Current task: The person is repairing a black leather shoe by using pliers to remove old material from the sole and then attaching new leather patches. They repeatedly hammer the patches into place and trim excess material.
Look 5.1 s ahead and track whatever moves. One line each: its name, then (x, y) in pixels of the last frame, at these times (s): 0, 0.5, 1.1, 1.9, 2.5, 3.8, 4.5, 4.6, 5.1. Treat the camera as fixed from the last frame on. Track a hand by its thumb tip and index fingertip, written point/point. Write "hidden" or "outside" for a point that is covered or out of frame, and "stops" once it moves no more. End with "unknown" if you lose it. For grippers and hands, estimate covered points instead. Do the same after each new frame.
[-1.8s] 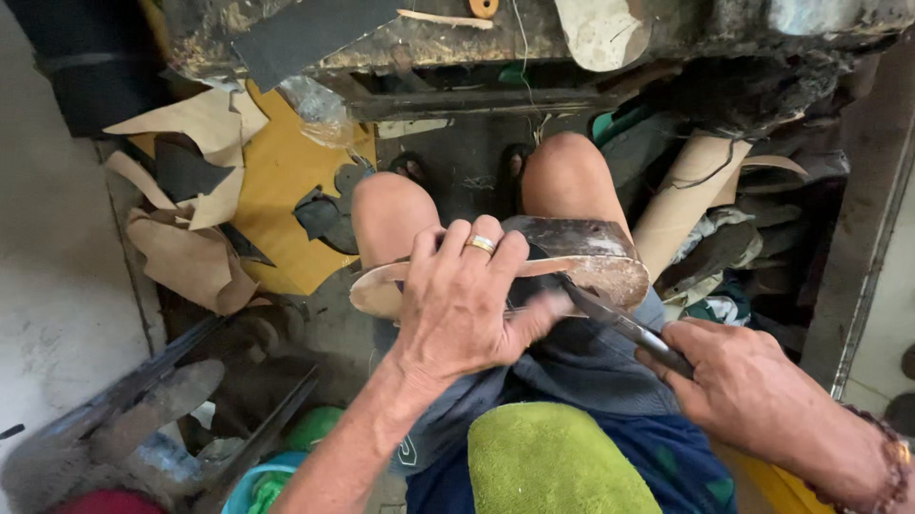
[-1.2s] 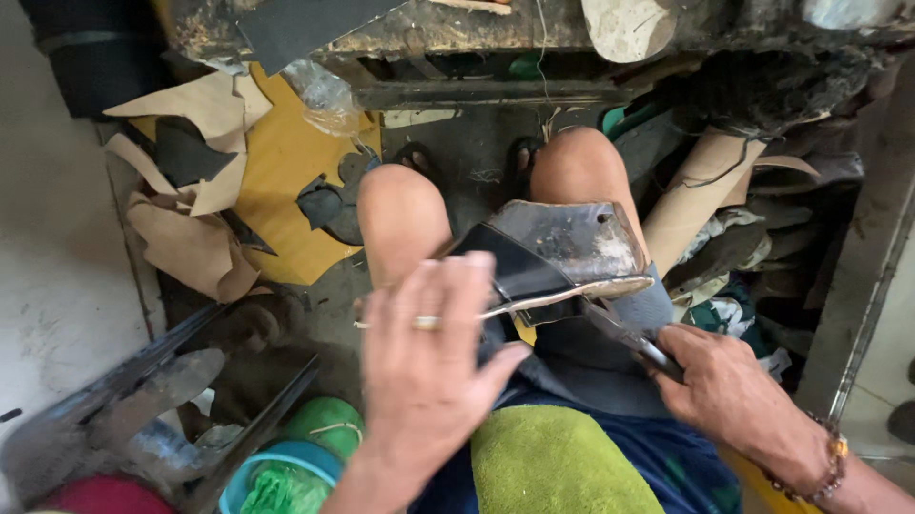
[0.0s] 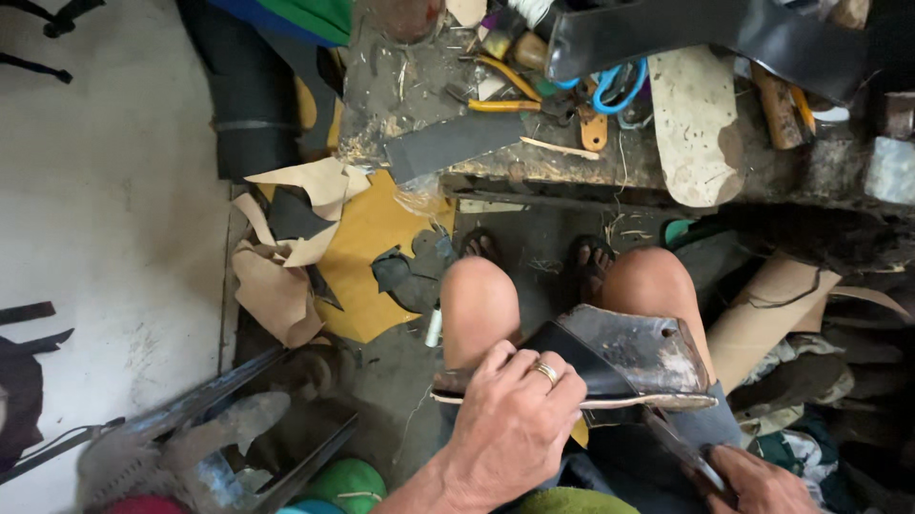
black leather sandal on a shoe last: (593, 368) (584, 364) (584, 364) (584, 364) (568, 363) (569, 351) (569, 356) (566, 354) (561, 351)
metal lasting pliers: (686, 454) (680, 449) (681, 457) (675, 452) (665, 445) (663, 430) (676, 454) (685, 447) (675, 440)
left hand: (577, 405)/(563, 396) (445, 123)/(446, 133) (440, 40)/(454, 19) (576, 378)/(607, 376) (597, 429)/(628, 411) (628, 403)/(652, 405) (637, 402)/(641, 386) (624, 393)/(637, 383) (619, 385)/(625, 378)
right hand: (693, 477)/(723, 482) (730, 465)/(723, 478) (667, 414)/(679, 415) (697, 485)/(727, 496) (676, 472)/(714, 491) (670, 462)/(716, 487) (658, 494)/outside (663, 484)/(692, 506) (664, 487)/(673, 480)

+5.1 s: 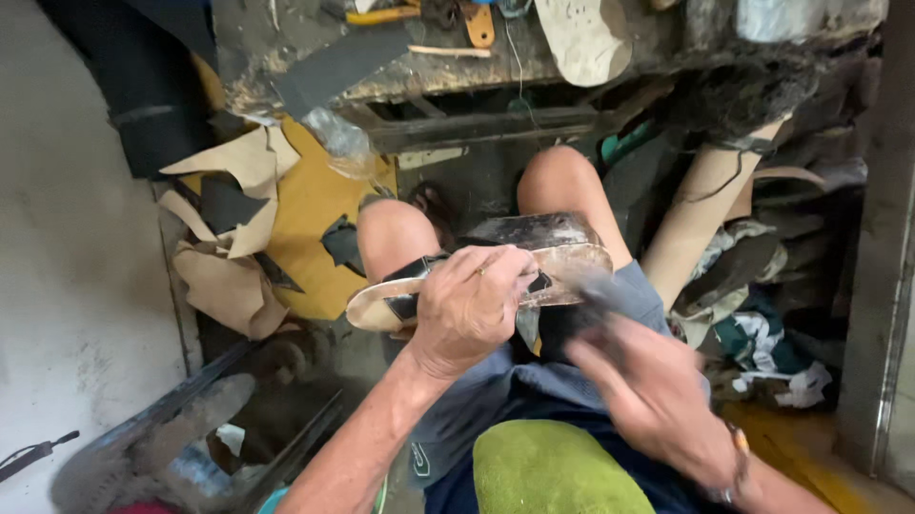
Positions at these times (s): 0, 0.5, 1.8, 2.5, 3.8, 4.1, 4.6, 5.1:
black leather sandal on a shoe last: (493, 267) (495, 273) (495, 272) (484, 270) (497, 256) (498, 251) stops
metal lasting pliers: (600, 317) (593, 317) (680, 292) (599, 291) (493, 312) (492, 301) (475, 290) (470, 291)
left hand: (525, 265)/(524, 255) (516, 262)/(528, 227) (515, 287)/(523, 231) (430, 256)/(398, 210) (430, 306)/(396, 258) (440, 282)/(401, 244) (417, 286)/(405, 241) (407, 283)/(405, 231)
right hand: (595, 360)/(605, 353) (596, 358)/(604, 360) (612, 336)/(605, 347) (579, 327)/(588, 357) (490, 351)/(526, 369) (489, 338)/(512, 355) (466, 320)/(489, 327) (461, 323)/(489, 331)

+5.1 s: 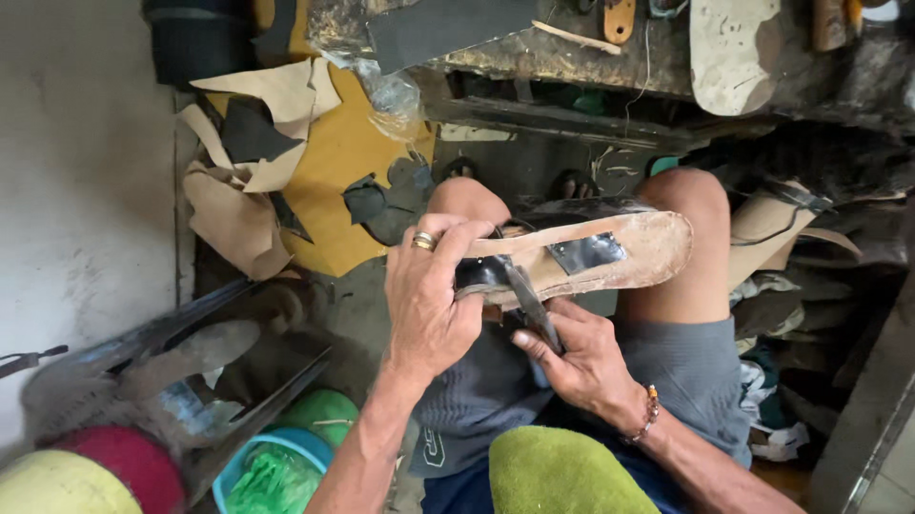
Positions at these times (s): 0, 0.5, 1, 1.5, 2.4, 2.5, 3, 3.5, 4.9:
black leather sandal on a shoe last: (550, 254) (561, 238) (577, 290) (563, 311) (572, 312) (573, 314) (569, 307) (568, 294) (561, 290)
metal lasting pliers: (529, 303) (520, 296) (565, 381) (582, 416) (581, 416) (581, 416) (575, 408) (594, 395) (606, 363)
left hand: (477, 285)/(492, 231) (465, 280)/(491, 218) (507, 345)/(501, 297) (452, 363)/(499, 310) (452, 361)/(527, 328) (461, 356)/(529, 331) (471, 339)/(529, 325) (455, 338)/(522, 281) (550, 317)/(520, 289)
right hand: (515, 335)/(540, 348) (511, 330)/(525, 330) (557, 413)/(579, 416) (569, 447)/(611, 462) (568, 446)/(603, 458) (569, 447)/(603, 459) (564, 441)/(598, 451) (584, 444)/(570, 434) (598, 421)/(587, 435)

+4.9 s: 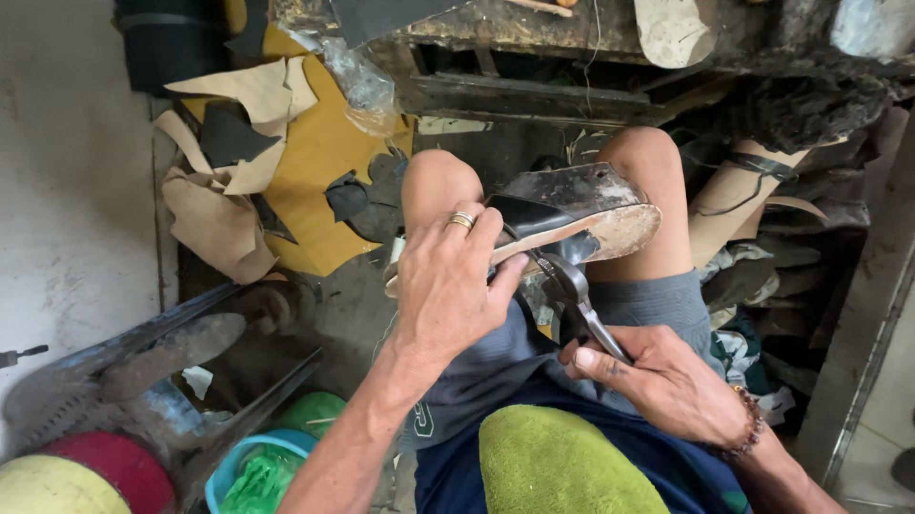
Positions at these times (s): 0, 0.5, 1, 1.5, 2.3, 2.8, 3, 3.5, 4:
black leather sandal on a shoe last: (532, 231) (529, 232) (530, 235) (523, 233) (515, 236) (512, 237) (512, 236) (515, 237) (532, 234)
metal lasting pliers: (582, 304) (581, 301) (592, 295) (590, 289) (595, 288) (597, 286) (599, 285) (604, 286) (626, 272)
left hand: (524, 260)/(493, 232) (520, 264)/(501, 223) (526, 255)/(509, 230) (519, 247)/(500, 229) (518, 257)/(497, 230) (516, 257)/(495, 229) (515, 257)/(495, 229) (512, 257)/(495, 234) (533, 248)/(512, 232)
right hand: (576, 357)/(568, 377) (573, 350)/(607, 382) (593, 347)/(636, 374) (595, 337)/(657, 350) (605, 337)/(664, 365) (609, 335)/(679, 348) (609, 332)/(649, 368) (606, 326)/(659, 353) (636, 312)/(703, 318)

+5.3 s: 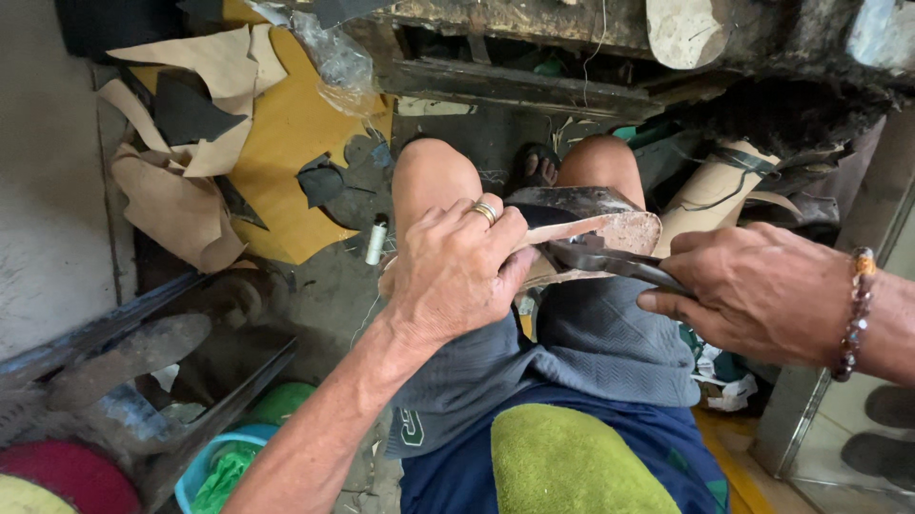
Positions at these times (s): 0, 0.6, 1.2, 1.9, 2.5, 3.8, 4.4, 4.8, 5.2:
black leather sandal on a shoe last: (535, 236) (531, 236) (529, 227) (538, 234) (513, 235) (517, 237) (514, 239) (510, 221) (511, 197)
metal lasting pliers: (620, 264) (617, 264) (638, 246) (664, 133) outside (560, 295) (559, 286) (549, 270) (546, 251)
left hand: (529, 247)/(508, 237) (526, 247)/(505, 238) (515, 231)/(492, 217) (518, 239)/(497, 228) (505, 248)/(484, 236) (511, 250)/(489, 232) (507, 245)/(476, 227) (504, 218)/(473, 195) (497, 198)/(461, 182)
right hand: (642, 304)/(690, 300) (642, 304)/(678, 293) (630, 275)/(630, 260) (652, 189)/(689, 230) (568, 39)/(587, 80) (553, 340)/(546, 357) (546, 323)/(564, 344) (529, 298)/(545, 321) (528, 289)/(518, 280)

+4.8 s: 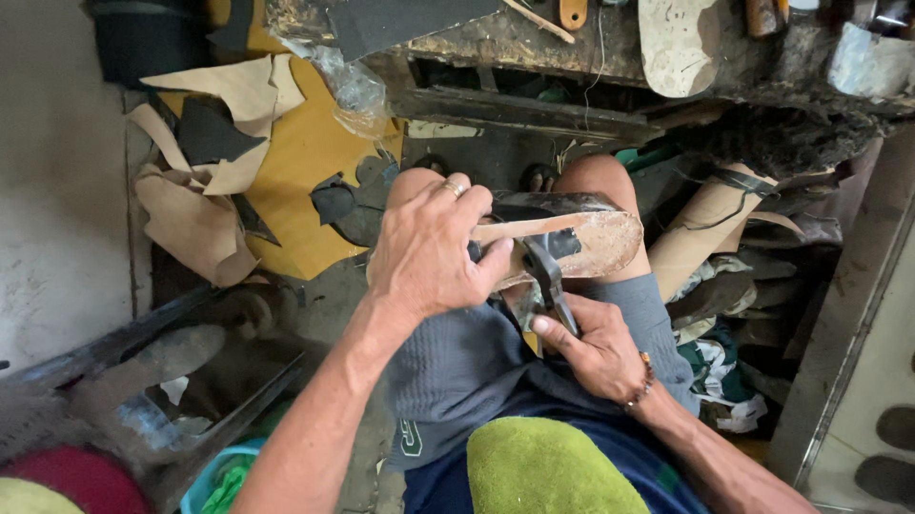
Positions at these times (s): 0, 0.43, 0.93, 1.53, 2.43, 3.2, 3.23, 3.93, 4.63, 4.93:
black leather sandal on a shoe last: (515, 243) (515, 221) (519, 221) (530, 261) (528, 269) (528, 271) (529, 271) (535, 269) stops
metal lasting pliers: (552, 290) (549, 271) (542, 274) (565, 358) (567, 369) (568, 368) (568, 368) (566, 364) (563, 357) (560, 354)
left hand: (509, 240)/(480, 219) (502, 221)/(469, 207) (497, 218)/(468, 202) (517, 295)/(491, 256) (518, 351)/(479, 288) (505, 336)/(482, 273) (507, 336)/(485, 272) (508, 309)/(510, 278) (512, 307)/(508, 270) (509, 313)/(506, 278)
right hand: (533, 316)/(549, 339) (532, 307)/(523, 299) (525, 303)/(520, 300) (548, 385)/(585, 402) (551, 393)/(589, 412) (550, 392)/(589, 411) (550, 392)/(591, 411) (548, 391)/(590, 411) (547, 384)/(585, 405) (547, 382)/(587, 403)

